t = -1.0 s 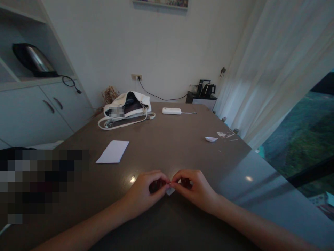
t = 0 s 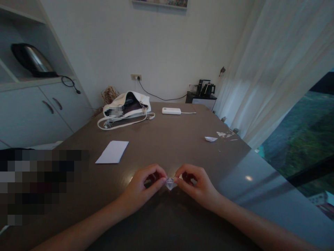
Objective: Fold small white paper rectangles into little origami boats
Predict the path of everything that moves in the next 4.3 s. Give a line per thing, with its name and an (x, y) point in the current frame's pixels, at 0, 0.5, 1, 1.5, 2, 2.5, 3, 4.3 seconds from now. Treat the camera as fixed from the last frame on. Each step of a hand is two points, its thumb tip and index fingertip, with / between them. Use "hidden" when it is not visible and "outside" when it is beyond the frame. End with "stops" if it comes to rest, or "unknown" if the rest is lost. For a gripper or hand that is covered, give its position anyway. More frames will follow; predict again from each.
left hand: (167, 179)/(167, 182) (165, 178)/(168, 179) (168, 184)/(165, 186) (167, 188)/(163, 188) (168, 186)/(162, 190) (169, 186)/(163, 188) (169, 183)/(168, 179) (172, 190)/(167, 193)
right hand: (174, 180)/(175, 182) (176, 177)/(178, 178) (178, 175)/(180, 178) (175, 187)/(172, 183) (174, 186)/(177, 189) (174, 186)/(178, 188) (172, 183)/(171, 186) (171, 189)/(176, 195)

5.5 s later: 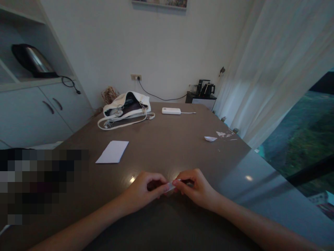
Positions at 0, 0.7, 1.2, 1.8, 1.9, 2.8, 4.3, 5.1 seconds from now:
small white origami boat: (171, 187) (169, 186) (171, 179) (173, 179) (172, 179) (171, 180) (168, 185) (168, 184)
left hand: (170, 186)/(167, 194) (167, 184)/(164, 192) (166, 180)/(164, 192) (170, 186)/(170, 183) (170, 188)/(169, 184) (172, 187)/(168, 183) (170, 184)/(168, 188) (169, 181)/(169, 186)
right hand: (171, 182)/(175, 193) (171, 181)/(173, 189) (172, 181)/(171, 181) (171, 184)/(168, 179) (170, 185)/(168, 177) (169, 184)/(168, 180) (170, 185)/(170, 184) (171, 182)/(172, 184)

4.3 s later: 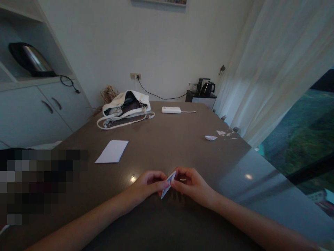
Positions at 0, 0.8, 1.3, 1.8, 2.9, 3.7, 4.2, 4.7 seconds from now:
small white origami boat: (168, 185) (168, 183) (169, 182) (168, 183) (169, 180) (169, 178) (171, 179) (168, 183)
left hand: (170, 184)/(168, 188) (169, 181)/(169, 186) (170, 182)/(169, 182) (169, 180)/(170, 181) (169, 177)/(169, 181) (169, 178)/(169, 183) (169, 179)/(169, 185) (168, 177)/(166, 189)
right hand: (170, 185)/(170, 184) (171, 182)/(173, 183) (173, 179)/(170, 180) (172, 181)/(170, 184) (170, 179)/(170, 181) (171, 176)/(172, 181) (174, 170)/(171, 173) (177, 172)/(177, 176)

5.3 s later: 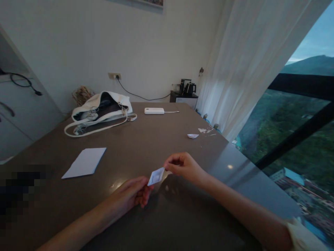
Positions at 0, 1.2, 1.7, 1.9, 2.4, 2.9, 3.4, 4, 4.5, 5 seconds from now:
small white origami boat: (156, 176) (195, 139) stops
white paper rectangle: (86, 162) (86, 162) (86, 162) (86, 162) (86, 162) (86, 161) (77, 148) (146, 205) (154, 189) (160, 182)
left hand: (148, 179)/(150, 192) (151, 182)/(151, 194) (152, 182)/(151, 193) (148, 183)/(147, 190) (86, 176)/(91, 159) (77, 176)/(84, 168) (66, 150)/(69, 149) (142, 180)/(145, 185) (153, 169)/(156, 170) (149, 178)/(149, 173)
right hand: (164, 165)/(165, 169) (200, 137)/(200, 135) (192, 141)/(189, 140) (178, 155)/(175, 156) (171, 163)/(169, 166) (170, 163)/(169, 166) (170, 163)/(169, 166) (160, 178)/(160, 182) (161, 179)/(164, 180) (167, 172)/(167, 170)

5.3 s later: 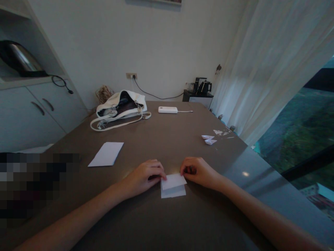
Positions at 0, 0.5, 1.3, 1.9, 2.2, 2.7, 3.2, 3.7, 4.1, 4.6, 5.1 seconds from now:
white paper rectangle: (173, 185) (173, 187) (174, 190) stops
left hand: (162, 177)/(166, 182) (163, 205)/(165, 189) (164, 205)/(167, 195) (164, 207)/(166, 196) (164, 207)/(167, 197) (167, 187)/(170, 189) (168, 188)/(173, 187) (167, 188)/(172, 186) (170, 187)/(178, 184) (174, 179)/(173, 181) (167, 180)/(166, 181)
right hand: (186, 174)/(182, 177) (186, 181)/(181, 183) (186, 193)/(180, 186) (185, 194)/(178, 186) (185, 194)/(179, 186) (185, 192)/(179, 187) (181, 185)/(174, 185) (190, 177)/(182, 182) (188, 178)/(183, 182) (182, 179)/(182, 180) (182, 179)/(183, 180)

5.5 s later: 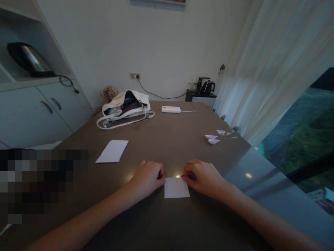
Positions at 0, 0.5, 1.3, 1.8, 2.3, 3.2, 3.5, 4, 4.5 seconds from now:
white paper rectangle: (176, 188) (176, 188) (176, 188) (175, 189) (176, 192) (177, 191) (177, 192) (177, 194) (180, 183)
left hand: (163, 177)/(161, 178) (169, 177)/(166, 177) (169, 177)/(166, 178) (168, 189)/(166, 181) (169, 190)/(168, 181) (171, 191)/(172, 183) (171, 190)/(172, 184) (171, 191)/(174, 188) (168, 185)/(182, 182)
right hand: (186, 177)/(186, 178) (181, 176)/(178, 177) (191, 177)/(187, 177) (182, 182)/(179, 180) (181, 191)/(177, 182) (182, 197)/(181, 184) (182, 197)/(180, 185) (182, 196)/(179, 185) (182, 173)/(182, 174)

